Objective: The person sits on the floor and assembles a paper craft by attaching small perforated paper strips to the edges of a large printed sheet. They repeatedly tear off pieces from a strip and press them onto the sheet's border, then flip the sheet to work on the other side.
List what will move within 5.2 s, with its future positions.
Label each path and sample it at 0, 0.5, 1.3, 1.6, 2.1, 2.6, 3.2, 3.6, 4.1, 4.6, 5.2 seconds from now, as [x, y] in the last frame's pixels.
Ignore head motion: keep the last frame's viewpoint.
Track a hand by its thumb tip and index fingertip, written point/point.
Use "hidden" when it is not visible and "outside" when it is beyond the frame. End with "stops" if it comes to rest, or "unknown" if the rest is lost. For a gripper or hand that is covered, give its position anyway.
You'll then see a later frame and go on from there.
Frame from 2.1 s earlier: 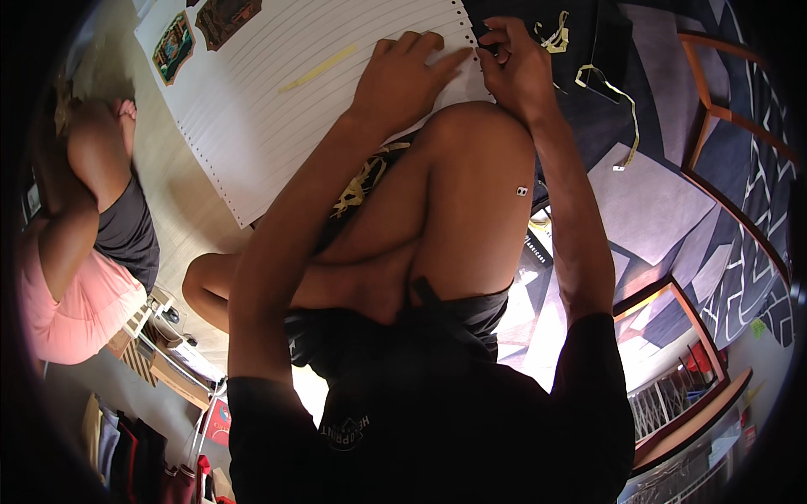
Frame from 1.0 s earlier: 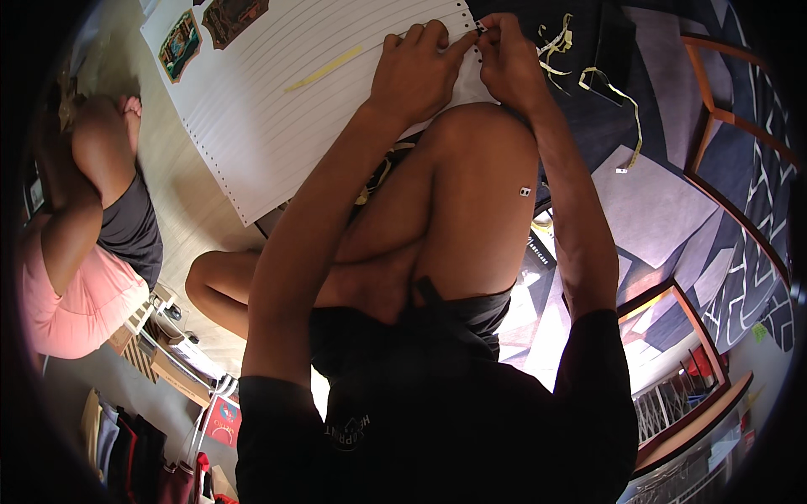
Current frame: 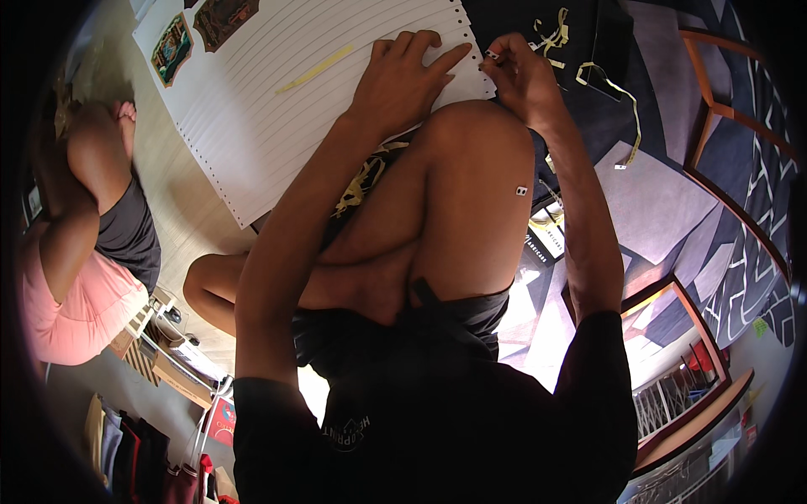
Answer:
white perforated paper strip: [494, 55] [510, 63] [522, 55] [537, 48] [535, 47] [534, 46] [527, 53] [530, 50] [528, 52] [529, 50] [509, 67]
left hand: [445, 78]/[467, 48] [439, 81]/[475, 59] [433, 83]/[476, 64] [434, 85]/[473, 64] [439, 87]/[479, 76] [442, 87]/[480, 78] [440, 91]/[483, 75] [439, 91]/[484, 73] [438, 90]/[475, 72] [441, 91]/[472, 76] [471, 79]/[481, 73]
right hand: [485, 67]/[492, 52] [498, 71]/[506, 53] [510, 86]/[504, 72] [503, 83]/[499, 57] [498, 85]/[496, 53] [501, 83]/[496, 52] [514, 96]/[507, 74] [511, 94]/[496, 73] [511, 93]/[489, 70] [508, 87]/[492, 66] [518, 91]/[508, 69]

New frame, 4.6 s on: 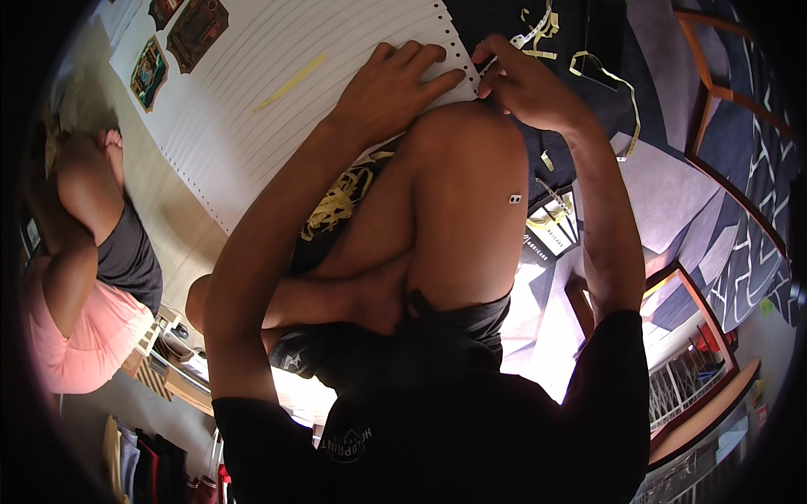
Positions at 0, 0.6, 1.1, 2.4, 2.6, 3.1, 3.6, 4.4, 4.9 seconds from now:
white perforated paper strip: [516, 42] [494, 63] [505, 60] [512, 44] [516, 45] [518, 43] [530, 36] [479, 52] [479, 52]
left hand: [425, 92]/[457, 74] [455, 78]/[465, 70] [465, 82]/[470, 80] [454, 80]/[444, 71] [456, 81]/[444, 71] [449, 62]/[444, 63] [433, 65]/[411, 15] outside outside
right hand: [496, 83]/[477, 61] [507, 87]/[495, 63] [505, 83]/[497, 69] [492, 92]/[490, 98] [486, 89]/[487, 93] [480, 96]/[494, 94] [475, 96]/[507, 85] outside [465, 17]/outside

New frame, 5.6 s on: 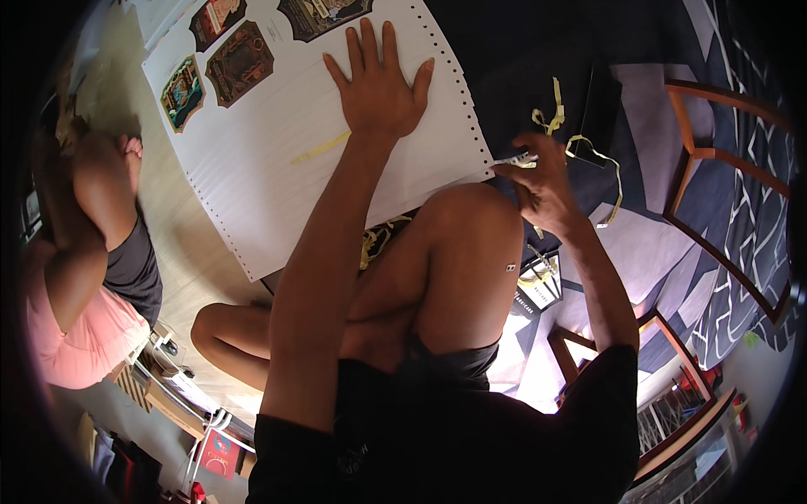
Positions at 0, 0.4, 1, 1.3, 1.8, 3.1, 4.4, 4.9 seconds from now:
yellow tape backing strip: [320, 149] [320, 149] [320, 149] [320, 149] [320, 149] [320, 149] [343, 184] [602, 182]
left hand: [430, 65]/[386, 25] [426, 59]/[388, 22] [306, 136]/[262, 110] [264, 180]/[224, 167] [211, 211]/[209, 202] [250, 208]/[238, 210] [289, 244]/[287, 239] [311, 255]/[300, 244]
right hand: [514, 176]/[500, 154] [462, 90]/[472, 69] [448, 83]/[463, 42] [454, 82]/[470, 41] [280, 227]/[265, 192] [303, 112]/[311, 71] [307, 237]/[307, 236] [593, 213]/[593, 208]

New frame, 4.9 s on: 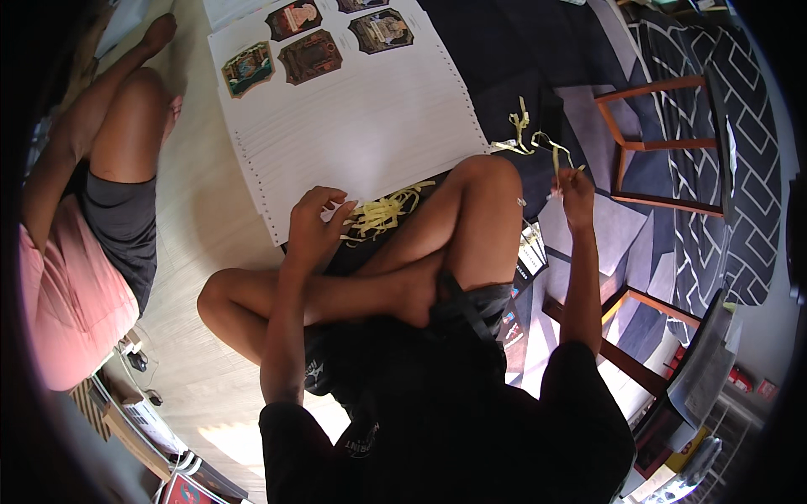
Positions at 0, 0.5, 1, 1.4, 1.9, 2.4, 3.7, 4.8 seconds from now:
large printed sheets with perforated edges: [338, 107] [338, 107] [334, 96] [338, 105] [336, 104] [337, 105] [334, 92] outside
left hand: [353, 205]/[344, 197] [242, 157]/[229, 157] [265, 141]/[251, 128] [265, 139]/[254, 127] [265, 139]/[253, 127] [267, 139]/[254, 128] [269, 142]/[256, 130] [161, 135]/[151, 127]
right hand: [556, 174]/[555, 174] [471, 77]/[477, 81] [445, 40]/[454, 61] [437, 61]/[457, 73] [441, 72]/[460, 86] [450, 85]/[468, 96] [410, 17]/[411, 26] [479, 22]/[481, 24]

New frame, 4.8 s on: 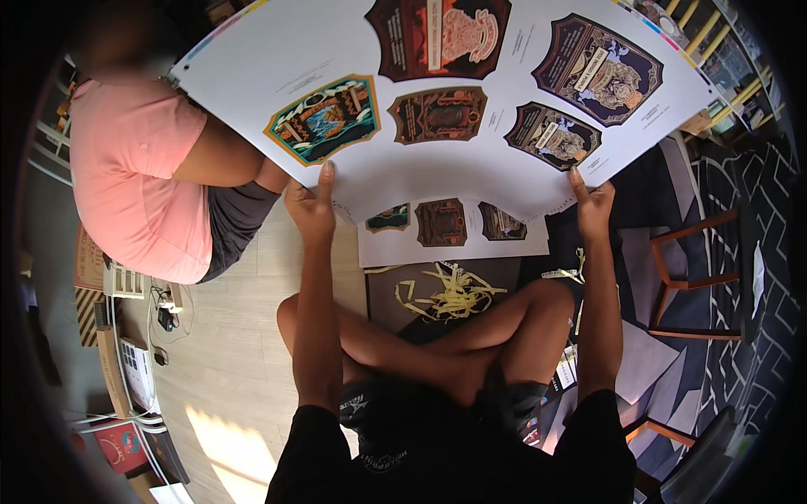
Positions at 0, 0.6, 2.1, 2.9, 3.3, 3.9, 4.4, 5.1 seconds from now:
large printed sheets with perforated edges: [439, 111] [452, 196] [447, 207] [440, 192] stops
left hand: [331, 169]/[322, 157] [330, 196]/[317, 159] [344, 216]/[338, 201] [376, 186]/[369, 188] [365, 204]/[337, 193] [371, 213]/[349, 199] [364, 213]/[347, 199] [366, 202]/[352, 217]
right hand: [570, 172]/[572, 172] [555, 201]/[557, 176] [543, 208]/[546, 196] [517, 192]/[537, 170] [513, 205]/[524, 181] [527, 196]/[534, 179] [543, 186]/[545, 179] [539, 211]/[548, 221]

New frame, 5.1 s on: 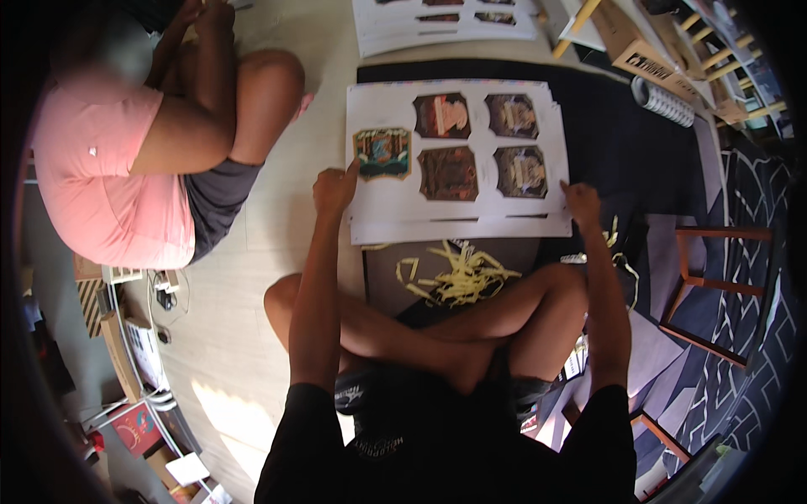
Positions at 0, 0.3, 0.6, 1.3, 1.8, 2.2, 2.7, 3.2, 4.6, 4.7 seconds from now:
large printed sheets with perforated edges: [451, 154] [451, 152] [453, 152] [454, 185] [446, 191] [449, 184] [442, 189] [443, 91] outside outside
stack of printed sheets: [456, 229] [456, 229] [456, 229] [456, 229] [456, 229] [456, 229] [456, 229] [456, 229] [456, 164] [459, 161]
left hand: [361, 165]/[346, 181] [359, 158]/[352, 173] [370, 168]/[368, 168] [362, 213]/[372, 212] [348, 185]/[378, 185] [361, 188]/[385, 173] [348, 174]/[377, 180] [327, 182]/[312, 183] [361, 185]/[345, 185] [370, 188]/[352, 188]
right hand: [561, 182]/[570, 193] [555, 185]/[568, 190] [552, 190]/[569, 197] [491, 224]/[494, 212] [519, 231]/[517, 212] [522, 227]/[510, 210] [510, 235]/[509, 216] [510, 145]/[518, 128] [553, 173]/[569, 184] [546, 172]/[564, 180]

